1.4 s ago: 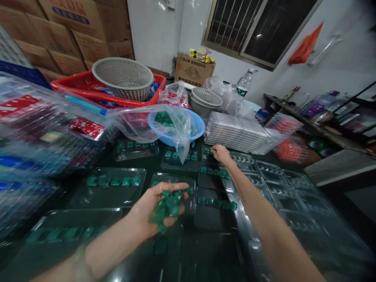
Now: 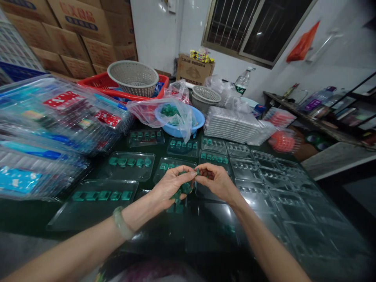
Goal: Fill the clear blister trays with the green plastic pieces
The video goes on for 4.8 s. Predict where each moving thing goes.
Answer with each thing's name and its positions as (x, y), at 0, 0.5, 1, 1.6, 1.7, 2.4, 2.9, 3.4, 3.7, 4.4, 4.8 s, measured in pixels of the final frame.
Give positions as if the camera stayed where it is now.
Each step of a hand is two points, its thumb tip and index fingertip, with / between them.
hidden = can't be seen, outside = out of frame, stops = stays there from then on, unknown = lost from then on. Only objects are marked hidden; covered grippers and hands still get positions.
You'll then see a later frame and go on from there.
handful of green plastic pieces: (183, 190) (183, 191) (183, 186) (174, 179) (171, 179) (172, 178) (178, 177) (185, 188) (185, 183) (187, 188) (188, 189)
green plastic piece: (197, 172) (198, 176) (195, 174) (215, 140) (214, 139) (213, 142) stops
left hand: (195, 173)/(194, 175) (197, 176)/(193, 179) (195, 170)/(191, 172) (183, 162)/(183, 169) (180, 161)/(181, 168) (181, 162)/(182, 168) (179, 154)/(190, 168) (187, 160)/(198, 177) (195, 167)/(196, 170) (200, 174)/(198, 174) (202, 174)/(200, 175)
right hand: (196, 178)/(195, 172) (197, 182)/(202, 180) (196, 179)/(196, 175) (216, 139)/(216, 138) (216, 138)/(215, 137) (213, 141)/(212, 140) (197, 151)/(195, 148) (197, 168)/(193, 166) (201, 168)/(197, 167) (202, 171)/(201, 168) (200, 171)/(201, 168)

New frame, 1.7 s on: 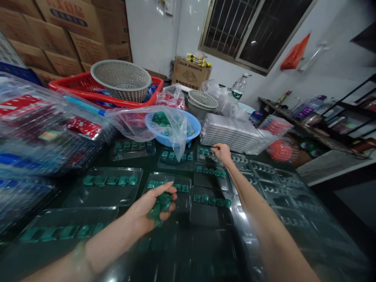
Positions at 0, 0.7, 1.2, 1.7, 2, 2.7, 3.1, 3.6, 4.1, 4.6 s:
handful of green plastic pieces: (160, 207) (162, 206) (169, 204) (178, 219) (178, 213) (180, 223) (181, 224) (179, 222) (180, 214) (183, 200)
green plastic piece: hidden hidden hidden hidden (190, 196) (195, 202) (195, 206) (196, 208) (199, 207) (197, 191)
left hand: (172, 183)/(173, 191) (173, 183)/(175, 191) (172, 173)/(184, 190) (181, 182)/(194, 203) (190, 192)/(192, 194) (196, 203)/(194, 202) (198, 204)/(196, 203) (198, 202)/(193, 203) (198, 199)/(193, 199) (196, 187)/(193, 183)
right hand: (213, 149)/(213, 147) (210, 152)/(209, 150) (193, 168)/(190, 163) (193, 192)/(188, 188) (198, 192)/(192, 190) (199, 198)/(197, 191) (197, 197)/(198, 192) (199, 195)/(196, 191) (203, 203)/(200, 197) (201, 194)/(199, 190)

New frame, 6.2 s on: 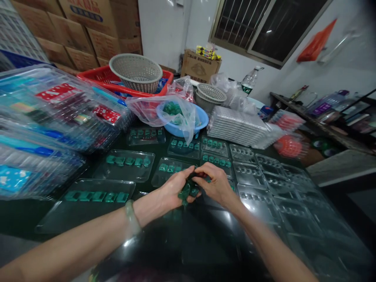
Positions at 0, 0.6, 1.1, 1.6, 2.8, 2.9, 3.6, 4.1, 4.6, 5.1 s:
handful of green plastic pieces: (188, 190) (189, 191) (190, 193) (188, 195) (178, 177) (178, 177) (186, 177) (195, 186) (197, 192) (204, 180)
green plastic piece: hidden (199, 174) (201, 176) (204, 182) (225, 144) stops
green plastic piece: hidden hidden hidden hidden hidden hidden hidden (205, 182) (214, 182) (236, 157)
left hand: (195, 166)/(197, 174) (199, 172)/(202, 168) (201, 171)/(201, 176) (205, 178)/(204, 184) (190, 166)/(192, 167) (191, 166)/(192, 168) (191, 160)/(197, 167) (204, 169)/(206, 175) (213, 171)/(212, 177) (215, 167)/(216, 170)
right hand: (194, 177)/(193, 175) (205, 174)/(201, 178) (207, 176)/(205, 181) (209, 181)/(210, 186) (227, 145)/(224, 142) (227, 145)/(224, 143) (214, 156)/(211, 148) (210, 183)/(209, 182) (215, 176)/(215, 177) (234, 157)/(234, 154)

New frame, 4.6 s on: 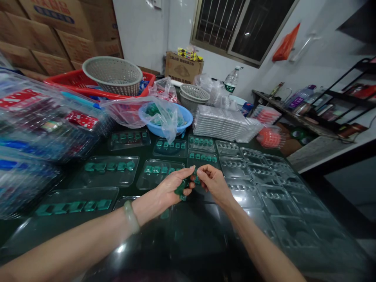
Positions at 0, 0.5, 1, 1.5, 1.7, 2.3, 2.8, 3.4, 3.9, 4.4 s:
handful of green plastic pieces: (182, 189) (189, 177) (179, 175) (180, 176) (178, 176) (179, 176) (180, 174) (178, 174) (177, 173) (185, 179)
green plastic piece: (197, 177) (219, 152) (221, 143) (218, 143) stops
left hand: (195, 167)/(195, 173) (199, 164)/(201, 166) (188, 163)/(190, 165) (189, 164)/(190, 167) (188, 164)/(190, 166) (188, 164)/(190, 167) (188, 162)/(191, 166) (188, 164)/(189, 167) (181, 156)/(188, 161) (189, 162)/(193, 168)
right hand: (199, 171)/(199, 173) (218, 153)/(218, 150) (220, 142)/(222, 143) (217, 141)/(219, 142) (220, 142)/(220, 143) (218, 143)/(220, 144) (218, 144)/(220, 143) (216, 142)/(217, 142) (208, 144)/(209, 138) (193, 182)/(187, 184)

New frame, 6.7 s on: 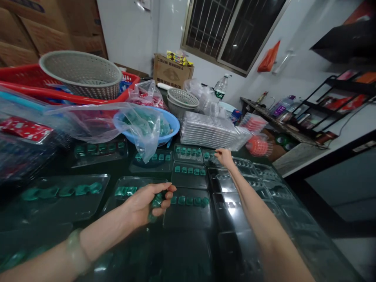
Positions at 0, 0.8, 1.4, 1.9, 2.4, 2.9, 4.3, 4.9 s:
handful of green plastic pieces: (157, 202) (163, 194) (170, 192) (169, 206) (173, 203) (171, 219) (164, 196) (175, 193)
green plastic piece: hidden hidden hidden (189, 199) (189, 200) (193, 209) (217, 155) (218, 157)
left hand: (171, 184)/(173, 189) (167, 174)/(175, 180) (169, 173)/(175, 177) (189, 201)/(191, 192) (191, 207)/(192, 191) (191, 206)/(185, 208) (178, 183)/(180, 186) (175, 175)/(184, 182)
right hand: (216, 153)/(214, 151) (199, 164)/(199, 156) (179, 211)/(170, 206) (193, 198)/(193, 194) (193, 201)/(193, 200) (198, 200)/(194, 194) (218, 156)/(216, 156) (205, 166)/(203, 159)

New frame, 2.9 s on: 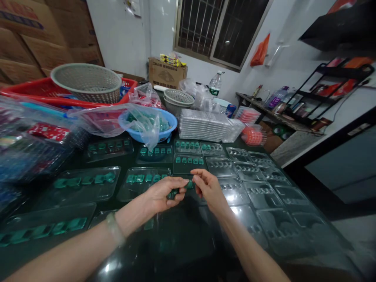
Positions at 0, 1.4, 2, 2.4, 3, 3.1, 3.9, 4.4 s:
handful of green plastic pieces: (173, 193) (166, 179) (176, 177) (180, 179) (186, 178) (187, 177) (190, 186) (194, 179)
green plastic piece: (190, 184) (213, 147) stops
green plastic piece: hidden hidden hidden (186, 178) (197, 172) (197, 172) (199, 176) (204, 168)
left hand: (188, 182)/(184, 185) (178, 168)/(180, 172) (175, 162)/(182, 167) (182, 165)/(186, 170) (197, 172)/(197, 171) (197, 172)/(196, 170) (200, 173)/(198, 180) (200, 164)/(202, 172)
right hand: (194, 178)/(191, 175) (214, 148)/(212, 148) (201, 154)/(198, 149) (189, 179)/(186, 175) (200, 172)/(199, 171) (201, 172)/(199, 170) (201, 179)/(201, 174) (208, 171)/(206, 167)

